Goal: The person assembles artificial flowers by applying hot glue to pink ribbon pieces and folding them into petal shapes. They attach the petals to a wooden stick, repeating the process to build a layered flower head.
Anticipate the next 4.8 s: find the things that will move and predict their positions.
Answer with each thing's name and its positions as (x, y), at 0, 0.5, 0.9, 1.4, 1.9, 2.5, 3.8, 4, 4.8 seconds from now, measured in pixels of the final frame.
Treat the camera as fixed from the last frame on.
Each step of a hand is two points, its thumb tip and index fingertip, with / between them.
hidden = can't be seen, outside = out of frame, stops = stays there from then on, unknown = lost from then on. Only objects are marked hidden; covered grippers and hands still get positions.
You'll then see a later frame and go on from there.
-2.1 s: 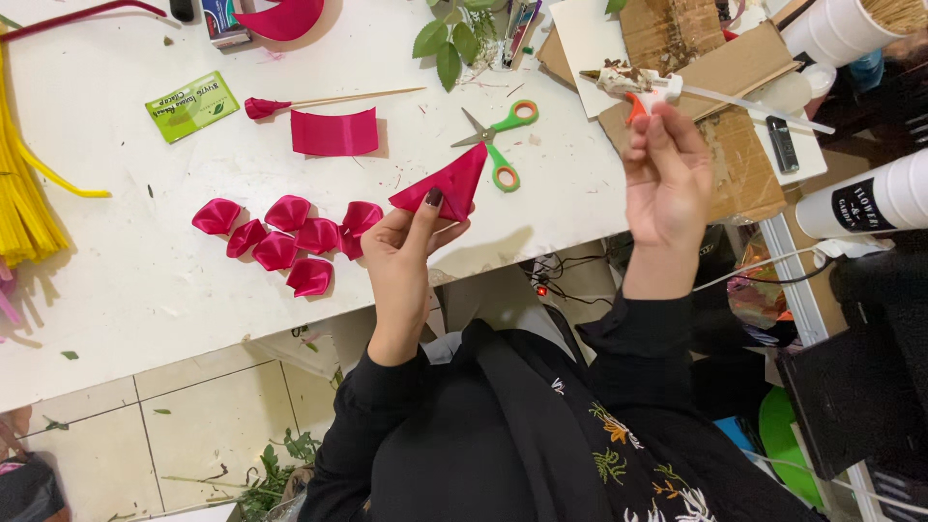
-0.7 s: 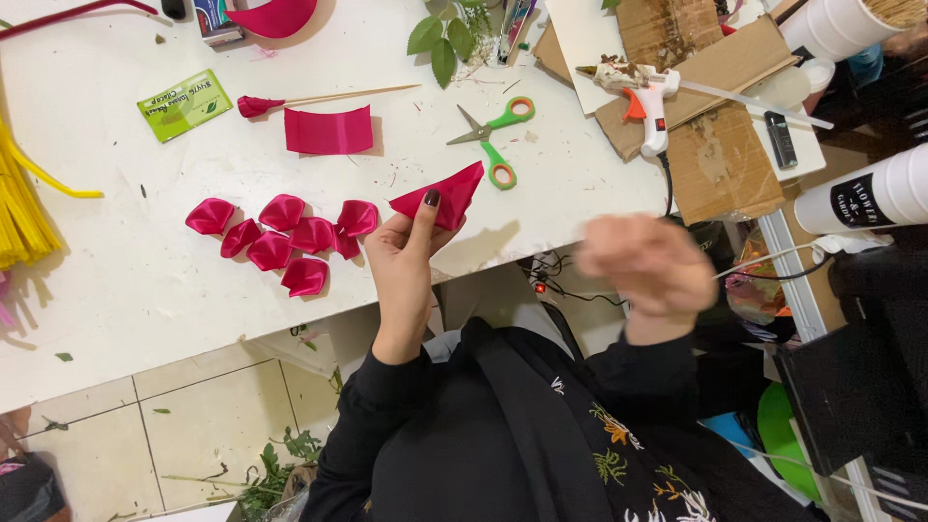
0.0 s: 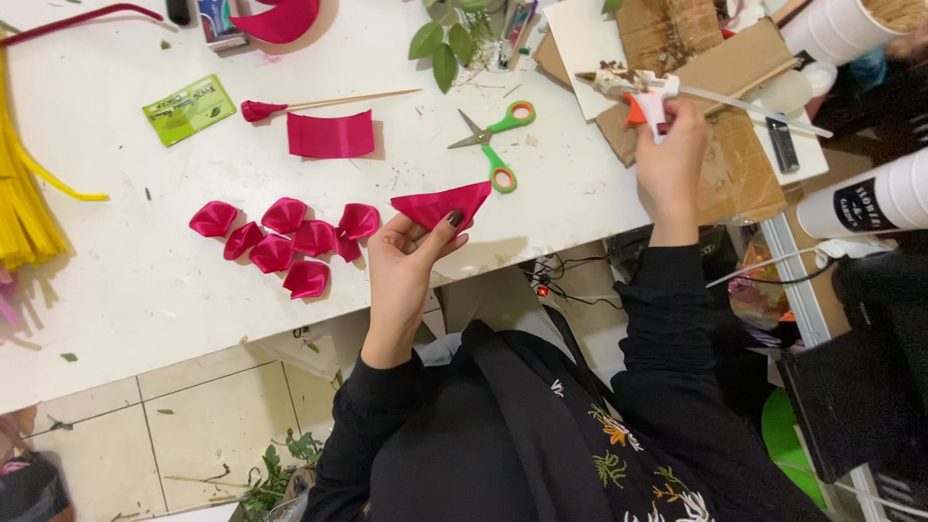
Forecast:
white hot glue gun: (647, 93) (726, 78) (574, 194) (551, 193) (567, 178) (557, 184) (645, 93) stops
folded pink ribbon petal: (442, 206) (424, 195) (423, 199) (429, 204) (428, 206) (442, 208) (458, 231) (454, 232) (450, 204)
left hand: (454, 215)/(455, 210) (429, 210)/(423, 199) (422, 209)/(412, 194) (427, 217)/(412, 204) (424, 217)/(412, 204) (436, 222)/(424, 208) (455, 247)/(445, 231) (453, 245)/(447, 228) (443, 231)/(444, 219)
right hand: (645, 123)/(659, 111) (727, 105)/(708, 84) (587, 221)/(596, 186) (560, 223)/(575, 200) (575, 209)/(590, 179) (563, 212)/(577, 183) (463, 258)/(463, 262) (467, 257)/(469, 266) (454, 239)/(461, 237)

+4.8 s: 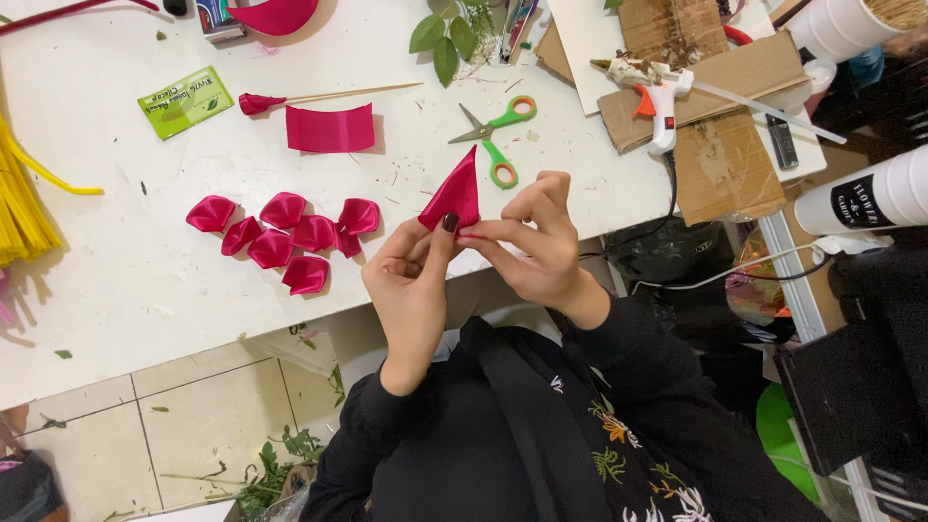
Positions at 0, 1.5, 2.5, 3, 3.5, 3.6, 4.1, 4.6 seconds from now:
folded pink ribbon petal: (455, 199) (455, 199) (454, 204) (454, 208) (454, 211) (456, 212) (468, 215) (461, 242)
left hand: (448, 226)/(448, 214) (448, 235)/(452, 220) (453, 240)/(456, 217) (442, 245)/(456, 221) (431, 246)/(445, 212) (430, 248)/(440, 210) (408, 238)/(436, 195) (460, 231)/(458, 204)
right hand: (460, 233)/(468, 231) (459, 232)/(498, 183) (455, 239)/(492, 189) (457, 242)/(494, 191) (455, 244)/(494, 196) (456, 242)/(498, 196) (466, 254)/(513, 204) (471, 274)/(485, 218)

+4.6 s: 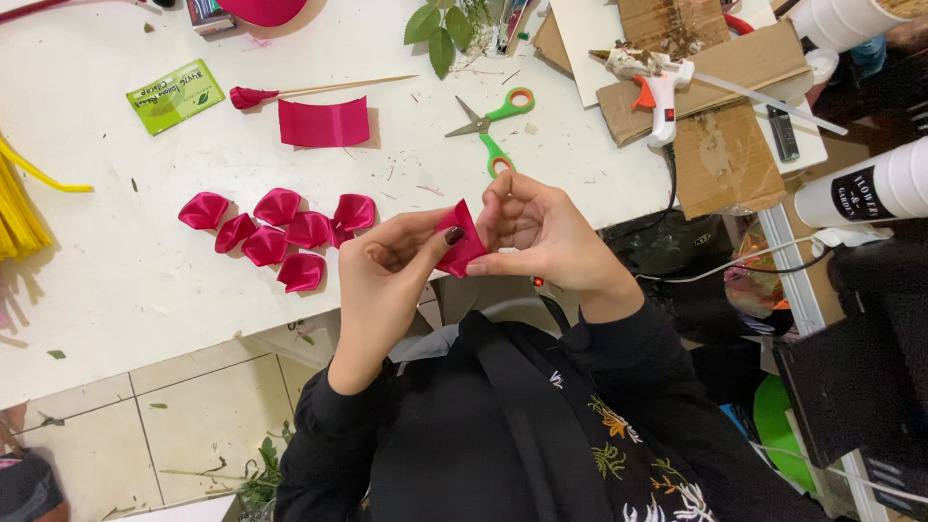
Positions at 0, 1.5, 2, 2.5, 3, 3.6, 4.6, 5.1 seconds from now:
folded pink ribbon petal: (460, 241) (469, 281) (470, 281) (472, 272) stops
left hand: (458, 230)/(457, 203) (462, 258)/(479, 236) (466, 262)/(479, 236) (461, 258)/(457, 209) (464, 256)/(456, 211) (465, 256)/(457, 207) (463, 257)/(453, 207) (457, 253)/(450, 199)
right hand: (470, 273)/(484, 216) (499, 253)/(483, 261) (515, 243)/(486, 263) (473, 262)/(468, 238) stops

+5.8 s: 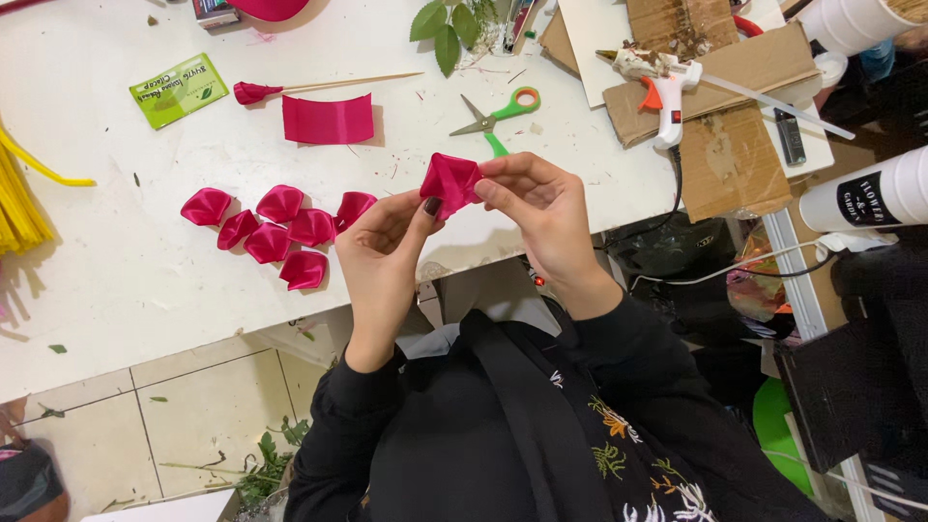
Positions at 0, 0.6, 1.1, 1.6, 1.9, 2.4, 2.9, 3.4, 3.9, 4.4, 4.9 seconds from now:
white hot glue gun: (664, 81) (664, 81) (666, 83) (743, 77) (733, 107) (572, 241) (552, 232) (549, 229) (550, 228) (670, 80) (658, 93)
folded pink ribbon petal: (451, 183) (457, 191) (456, 199) (444, 194) (463, 204) (428, 187) (436, 191) (436, 192) (433, 193) (472, 270) (481, 245)
left hand: (437, 206)/(431, 190) (451, 205)/(434, 180) (434, 195)/(428, 175) (425, 190)/(423, 175) (438, 206)/(434, 192) (407, 185)/(395, 168) (417, 189)/(403, 171) (422, 191)/(408, 174) (421, 193)/(407, 176) (445, 251)/(451, 240) (478, 227)/(477, 206)
right hand: (478, 189)/(484, 168) (473, 224)/(470, 225) (664, 106)/(689, 109) (693, 119)/(705, 86) (714, 149)/(690, 113) (560, 257)/(573, 234) (546, 248)/(557, 230) (544, 245)/(554, 227) (547, 243)/(555, 229) (664, 105)/(672, 101) (511, 237)/(501, 226)

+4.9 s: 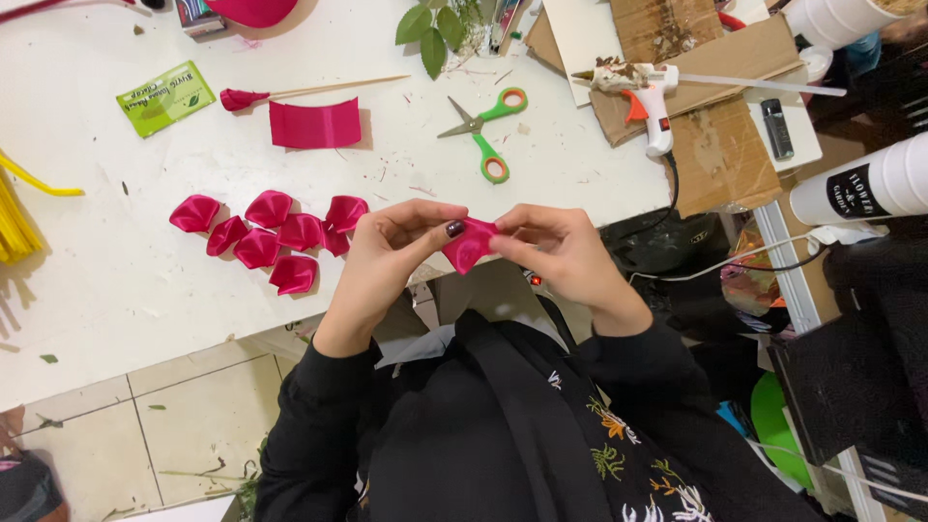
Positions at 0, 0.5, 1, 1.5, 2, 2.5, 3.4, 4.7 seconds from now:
folded pink ribbon petal: (470, 244) (452, 209) (457, 207) (459, 204) (458, 202) (457, 197) (446, 247) (413, 199)
left hand: (465, 226)/(464, 205) (438, 229)/(433, 212) (442, 227)/(440, 219) (447, 226)/(448, 218) (446, 226)/(448, 216) (436, 233)/(446, 210) (447, 234)/(446, 229) (430, 225)/(432, 218)
right hand: (500, 235)/(489, 225) (465, 221)/(472, 210) (460, 218)/(473, 219) (463, 214)/(472, 220) (462, 213)/(472, 218) (460, 212)/(472, 213) (463, 239)/(464, 230) (470, 225)/(471, 211)

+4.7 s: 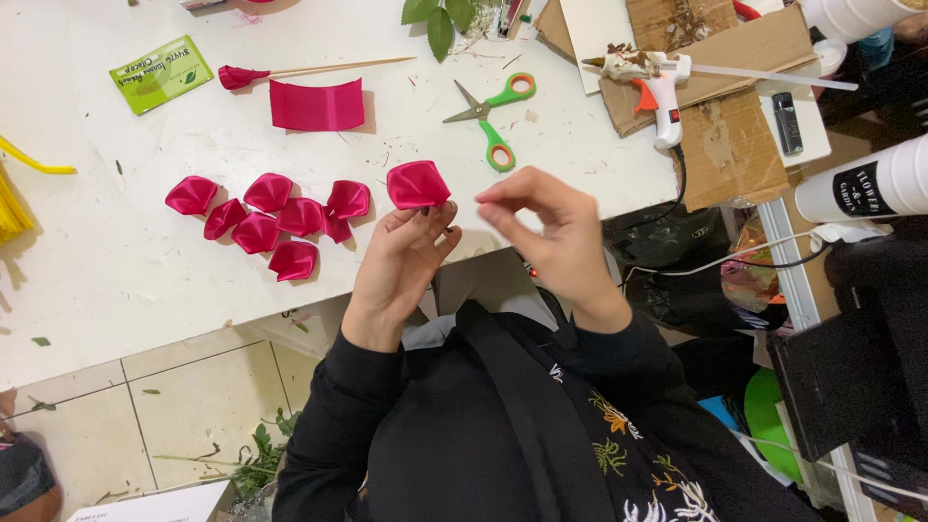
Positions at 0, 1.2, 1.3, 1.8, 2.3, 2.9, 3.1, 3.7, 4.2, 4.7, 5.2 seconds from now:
folded pink ribbon petal: (418, 184) (428, 186) (429, 190) (414, 203) (421, 232) (432, 240) (432, 242) (267, 245) (264, 233) (251, 230) (251, 230)
left hand: (435, 211)/(437, 205) (437, 199)/(437, 187) (438, 198)/(441, 186) (429, 213)/(430, 205) (446, 226)/(445, 220) (434, 224)/(436, 229) (429, 225)/(433, 233) (287, 253)/(273, 235) (247, 249)/(236, 232) (205, 295)/(197, 284) (247, 262)/(248, 252)
right hand: (476, 212)/(478, 198) (448, 201)/(444, 198) (450, 205)/(444, 202) (520, 170)/(516, 194) (472, 206)/(477, 192) (464, 228)/(458, 218) (449, 230)/(449, 213) (351, 224)/(335, 218) (286, 237)/(282, 215) (326, 77)/(337, 71) (340, 100)/(338, 86)

